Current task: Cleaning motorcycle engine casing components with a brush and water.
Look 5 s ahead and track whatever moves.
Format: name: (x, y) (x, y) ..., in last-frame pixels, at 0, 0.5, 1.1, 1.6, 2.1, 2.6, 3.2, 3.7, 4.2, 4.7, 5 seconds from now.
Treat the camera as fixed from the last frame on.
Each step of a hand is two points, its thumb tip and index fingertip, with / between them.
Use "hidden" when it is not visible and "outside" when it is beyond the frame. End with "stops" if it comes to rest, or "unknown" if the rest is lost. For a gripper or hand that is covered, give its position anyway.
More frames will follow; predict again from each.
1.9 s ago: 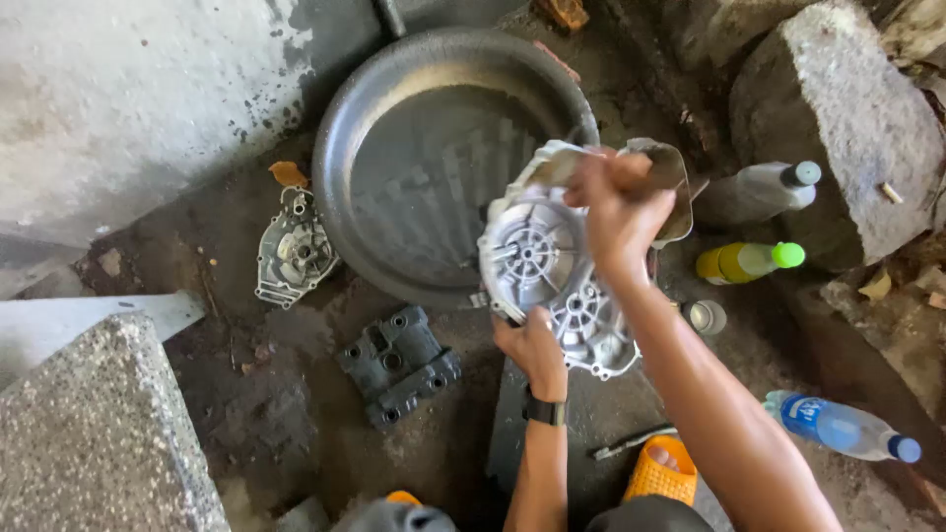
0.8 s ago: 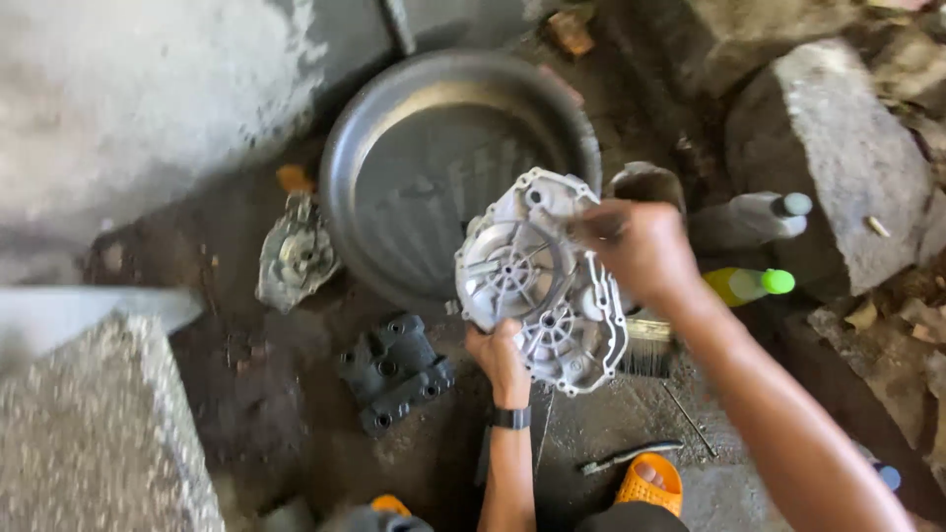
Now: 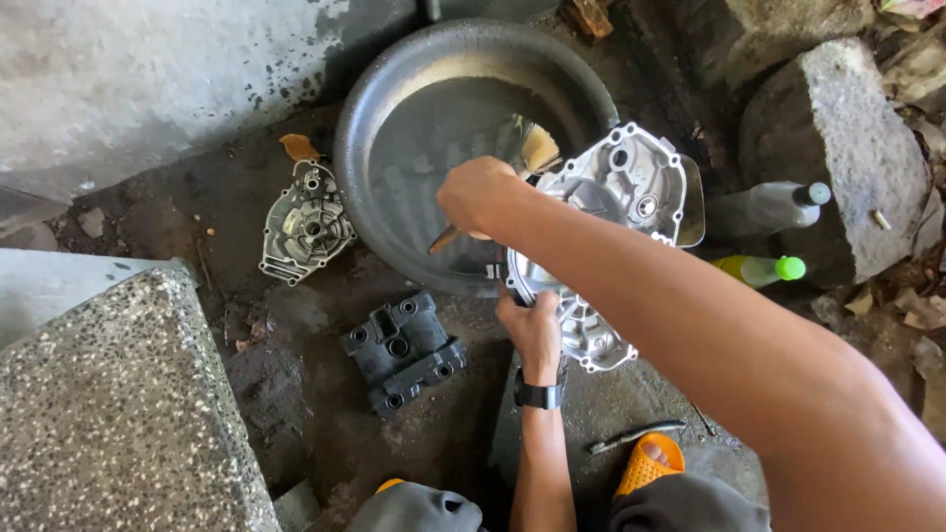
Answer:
large silver engine casing cover: (603, 244) (618, 249) (534, 245) (554, 246) (586, 245) (590, 242) (591, 239) (586, 242) (596, 239) stops
wooden-handled brush with pale bristles: (500, 183) (514, 191) (748, 131) (753, 169) (566, 245) (576, 246) (580, 245) (570, 247) (561, 261) (597, 231) (586, 244)
left hand: (550, 294)/(522, 253) (565, 290)/(540, 254) (510, 292)/(486, 266) (527, 290)/(509, 274) (546, 288)/(535, 267) (550, 283)/(537, 261) (553, 282)/(534, 257) (550, 288)/(536, 264) (550, 278)/(536, 263) (556, 286)/(511, 244) (556, 281)/(511, 245)
right hand: (483, 226)/(476, 220) (464, 251)/(486, 228) (735, 119)/(726, 122) (736, 160)/(734, 141) (562, 252)/(547, 229) (572, 250)/(566, 235) (564, 244)/(559, 229) (559, 247)/(555, 238) (572, 255)/(570, 242) (577, 237)/(574, 233) (575, 244)/(573, 233)

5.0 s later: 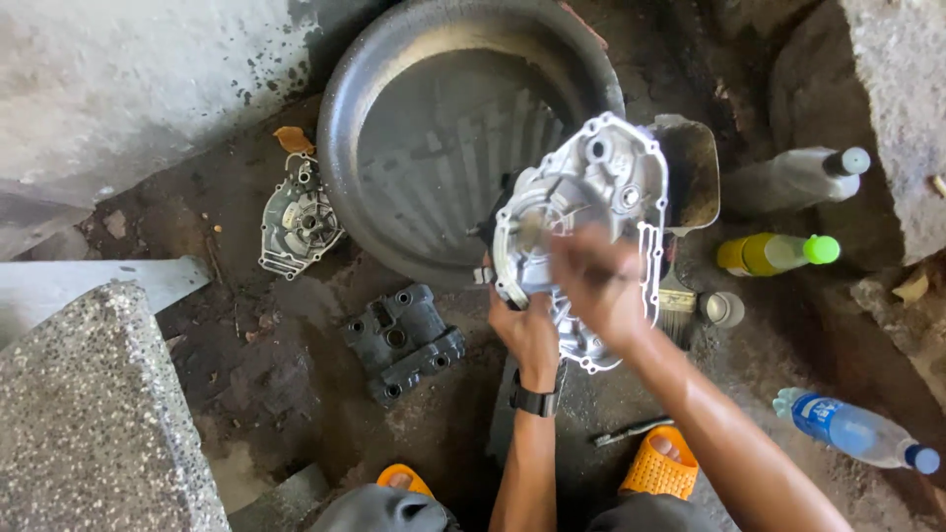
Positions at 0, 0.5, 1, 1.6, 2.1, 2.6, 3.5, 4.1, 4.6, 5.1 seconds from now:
large silver engine casing cover: (585, 236) (584, 237) (579, 239) (557, 236) (519, 223) (522, 223) (498, 228) (486, 221) (482, 217) (495, 224)
wooden-handled brush with pale bristles: (566, 251) (552, 270) (571, 272) (604, 222) (592, 262) (582, 276) (626, 252) (632, 274) (634, 271) (673, 263)
left hand: (546, 286)/(500, 247) (546, 283)/(513, 251) (540, 291)/(496, 251) (524, 290)/(493, 257) (505, 286)/(481, 264) (503, 286)/(472, 273) (485, 289)/(460, 267) (478, 284)/(456, 268) (483, 285)/(454, 272) (482, 281)/(462, 265)
right hand: (554, 251)/(551, 240) (558, 259)/(548, 247) (566, 267)/(563, 251) (585, 243)/(572, 230) (584, 297)/(573, 270) (574, 280)/(570, 261) (609, 240)/(609, 250) (615, 277)/(612, 261) (617, 270)/(614, 271) (649, 256)/(648, 239)

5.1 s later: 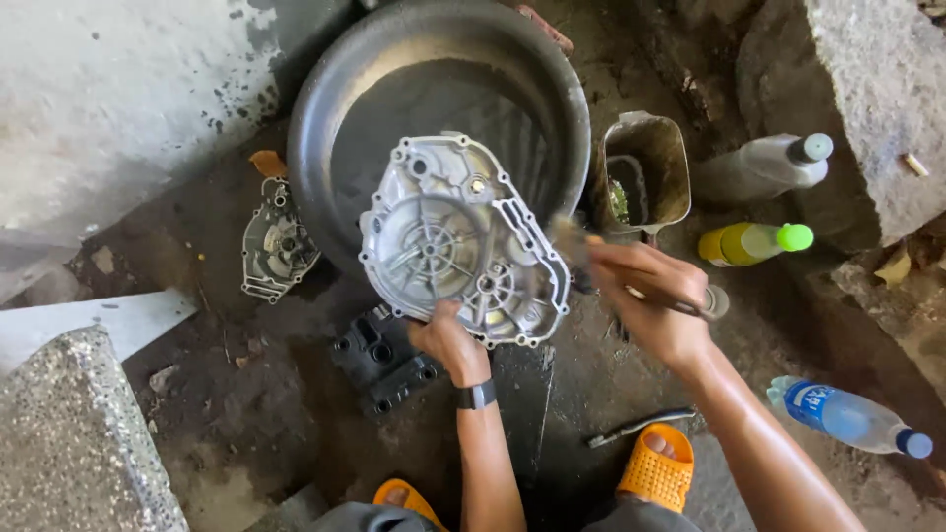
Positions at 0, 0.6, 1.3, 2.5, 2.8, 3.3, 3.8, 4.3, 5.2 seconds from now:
large silver engine casing cover: (460, 244) (484, 245) (501, 250) (541, 262) (510, 244) (469, 233) (479, 240) (505, 232) (501, 240)
wooden-handled brush with pale bristles: (621, 273) (580, 254) (550, 202) (505, 258) (610, 302) (523, 344) (563, 334) (535, 344) (546, 340)
left hand: (451, 302)/(432, 287) (469, 304)/(445, 286) (477, 303)/(456, 282) (504, 308)/(486, 281) (478, 295)/(459, 285) (452, 301)/(432, 284) (463, 303)/(447, 286) (479, 300)/(454, 284) (477, 301)/(454, 282)
right hand: (597, 268)/(594, 252) (562, 255)/(560, 253) (540, 200)/(537, 197) (485, 273)/(462, 254) (574, 300)/(564, 279) (528, 350)/(511, 330) (543, 336)/(531, 314) (526, 353)/(503, 325) (524, 332)/(518, 311)

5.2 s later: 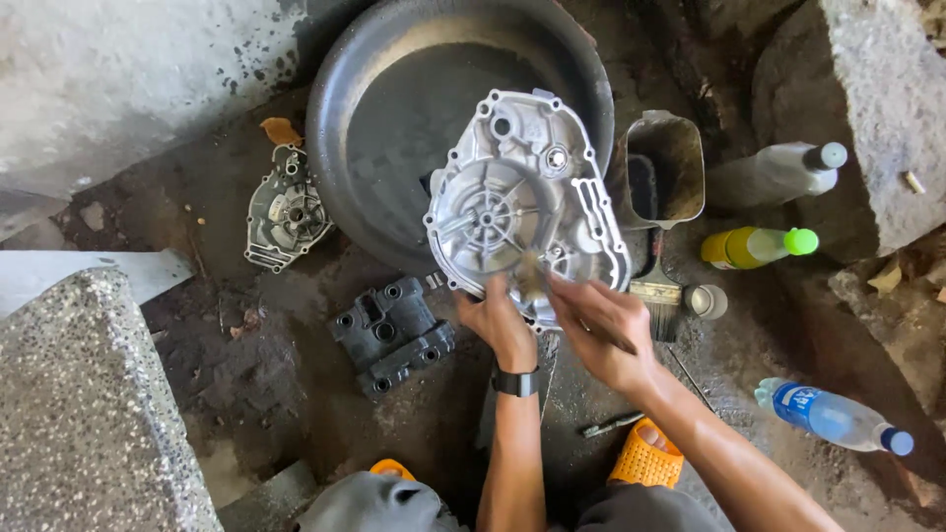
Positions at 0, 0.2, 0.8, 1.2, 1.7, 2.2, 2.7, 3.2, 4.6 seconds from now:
large silver engine casing cover: (526, 210) (531, 196) (507, 203) (506, 203) (510, 201) (516, 202) (504, 198) (512, 198) (518, 203)
wooden-handled brush with pale bristles: (573, 307) (557, 317) (681, 287) (580, 291) (578, 297) (574, 293) (611, 299) (564, 304) (558, 298)
left hand: (498, 270)/(474, 250) (500, 265)/(490, 265) (485, 267)/(458, 251) (485, 271)/(470, 256) (488, 268)/(473, 254) (491, 267)/(473, 250) (484, 264)/(460, 249) (488, 265)/(469, 247) (488, 264)/(466, 262)
right hand: (550, 299)/(548, 277) (551, 313)/(542, 291) (642, 262)/(649, 253) (576, 295)/(565, 271) (594, 291)/(574, 273) (579, 284)/(558, 255) (600, 297)/(589, 276) (561, 301)/(539, 282) (550, 318)/(533, 306)

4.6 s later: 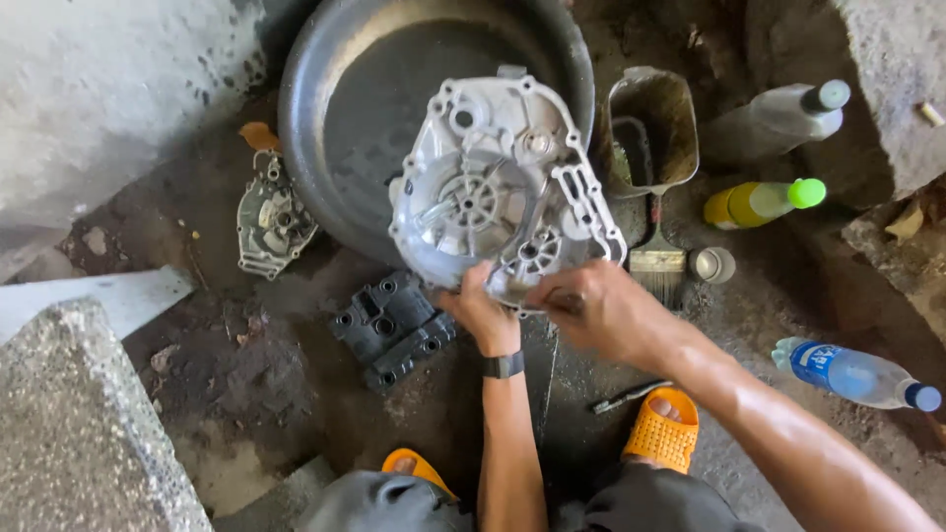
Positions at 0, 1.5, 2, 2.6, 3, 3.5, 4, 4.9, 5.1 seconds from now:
large silver engine casing cover: (506, 198) (505, 212) (514, 221) (561, 226) (571, 224) (556, 230) (549, 221) (522, 213) (510, 202)
wooden-handled brush with pale bristles: (547, 296) (573, 262) (532, 216) (500, 256) (529, 201) (539, 244) (553, 294) (566, 316) (602, 291)
left hand: (479, 264)/(458, 262) (483, 279)/(447, 256) (489, 276)/(464, 253) (519, 276)/(508, 254) (526, 274)/(509, 257) (516, 283)/(501, 270) (461, 281)/(482, 253) (470, 256)/(463, 259) (468, 244)/(452, 227)
right hand: (540, 317)/(522, 305) (550, 245)/(547, 233) (534, 223)/(511, 204) (493, 257)/(479, 251) (494, 209)/(483, 193) (536, 250)/(540, 251) (547, 304)/(536, 294) (551, 325)/(541, 310) (575, 296)/(566, 278)

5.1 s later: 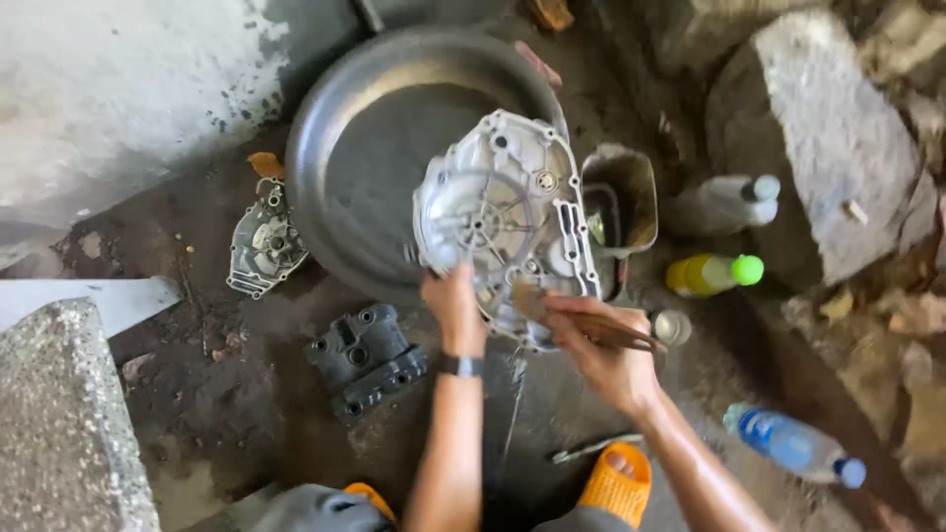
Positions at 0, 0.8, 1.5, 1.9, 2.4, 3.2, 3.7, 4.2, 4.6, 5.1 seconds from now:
large silver engine casing cover: (510, 229) (422, 214) (408, 219) (412, 239) (410, 245) (417, 255) (403, 245) (402, 240) (395, 231) (386, 205)
wooden-handled brush with pale bristles: (584, 319) (464, 204) (447, 206) (478, 211) (500, 199) (543, 187) (509, 198) (479, 230) (543, 199) (554, 217)
left hand: (466, 264)/(453, 247) (416, 155)/(429, 116) (398, 166)/(403, 119) (397, 174)/(407, 159) (379, 191)/(382, 183) (385, 197)/(398, 182) (372, 184)/(378, 167) (375, 170)/(390, 136) (364, 166)/(373, 148) (347, 146)/(346, 95)
right hand: (558, 322)/(551, 304) (458, 208)/(449, 191) (441, 220)/(436, 192) (469, 213)/(464, 201) (490, 215)/(484, 178) (526, 177)/(529, 167) (506, 223)/(502, 198) (479, 248)/(470, 222) (529, 203)/(528, 182) (539, 210)/(545, 183)

